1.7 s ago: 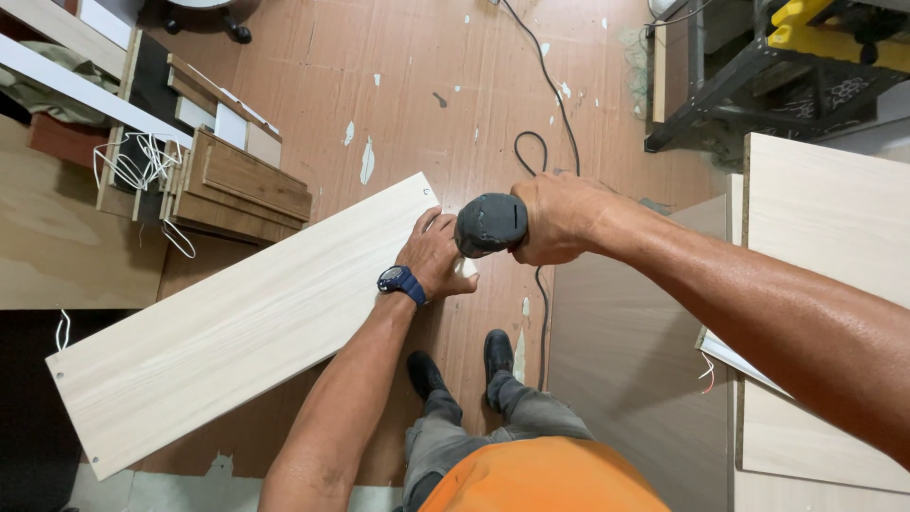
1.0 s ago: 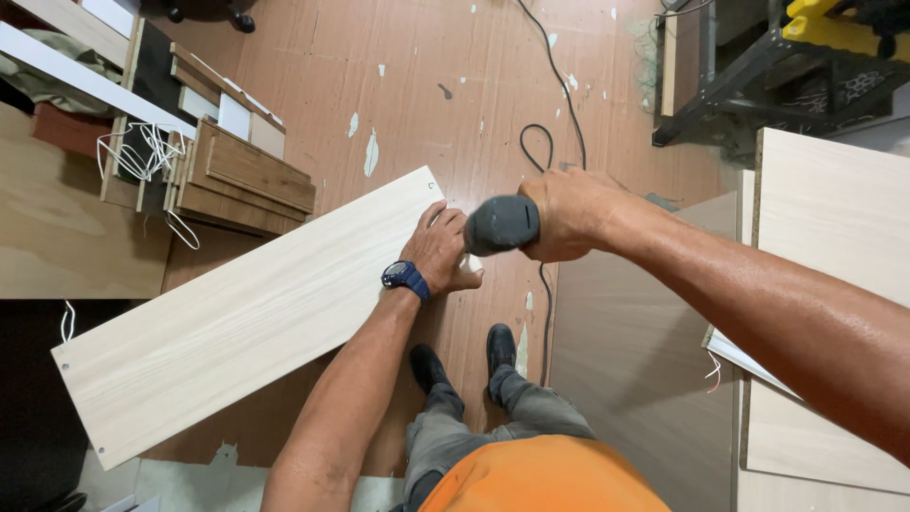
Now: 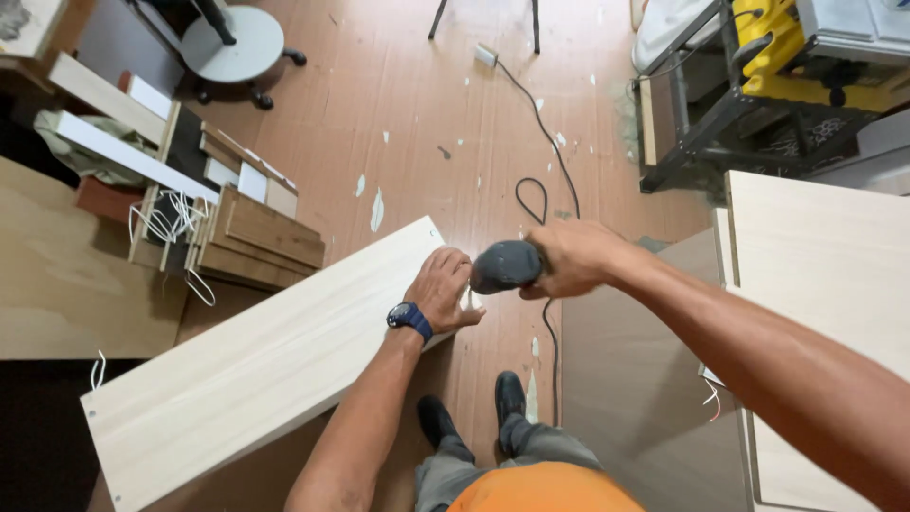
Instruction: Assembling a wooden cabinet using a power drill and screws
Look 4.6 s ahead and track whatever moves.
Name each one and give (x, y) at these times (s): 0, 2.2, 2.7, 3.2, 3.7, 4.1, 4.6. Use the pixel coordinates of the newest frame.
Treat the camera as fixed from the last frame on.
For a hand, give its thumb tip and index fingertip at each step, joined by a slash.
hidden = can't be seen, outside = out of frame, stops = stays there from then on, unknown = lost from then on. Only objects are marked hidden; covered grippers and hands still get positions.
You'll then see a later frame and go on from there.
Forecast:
cordless power drill: (506, 266) (810, 394) hidden hidden hidden hidden hidden
light wooden cabinet frame: (270, 363) (287, 358) (261, 368) (261, 362) (273, 341) (327, 408) (330, 455)
left hand: (483, 314)/(472, 273) (444, 370)/(453, 325) (259, 433)/(225, 402) (129, 460)/(80, 460) unknown

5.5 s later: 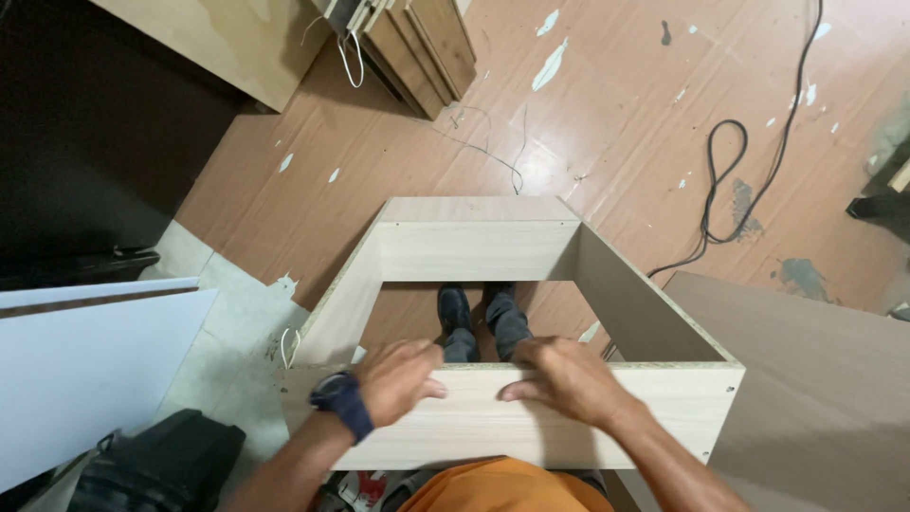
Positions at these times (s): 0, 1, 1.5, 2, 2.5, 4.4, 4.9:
light wooden cabinet frame: (505, 348) (515, 344) (518, 337) (523, 356) (522, 340) hidden hidden
left hand: (445, 392)/(431, 370) (536, 388)/(514, 364) (523, 388)/(504, 366) (481, 363)/(450, 351) (578, 358)/(577, 303) unknown
right hand: (500, 403)/(535, 375) (585, 391)/(602, 367) (582, 387)/(602, 370) (651, 367)/(675, 362) (585, 331)/(583, 311) outside outside

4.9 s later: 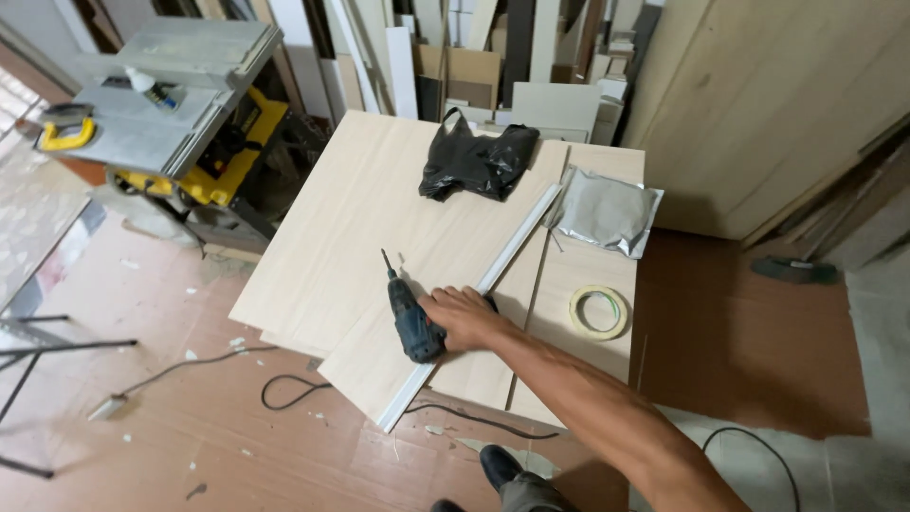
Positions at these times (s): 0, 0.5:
cordless power drill: (418, 323) (558, 379)
right hand: (451, 337)/(424, 308) (589, 411)/(565, 362)

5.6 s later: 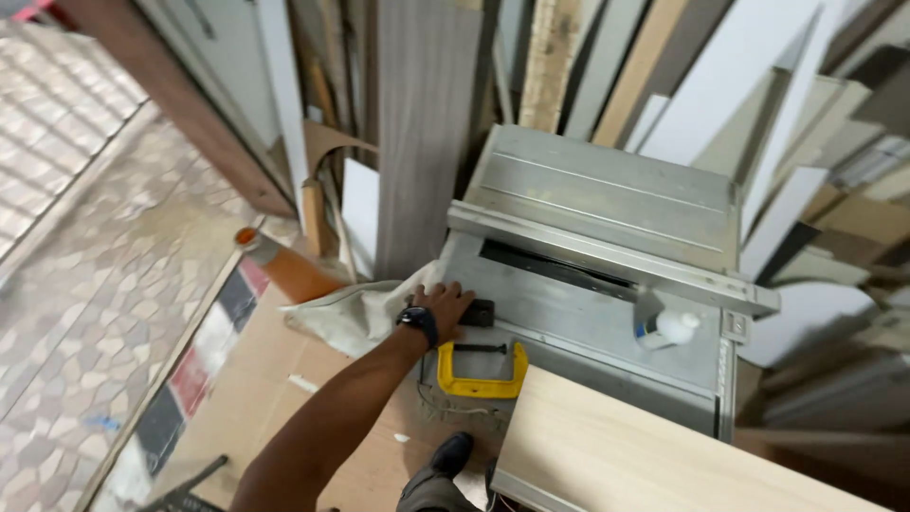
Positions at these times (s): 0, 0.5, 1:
black push stick: (466, 311) (508, 266) (491, 263)
left hand: (461, 338)/(471, 294) (501, 289)/(522, 256) (448, 406)/(486, 342)

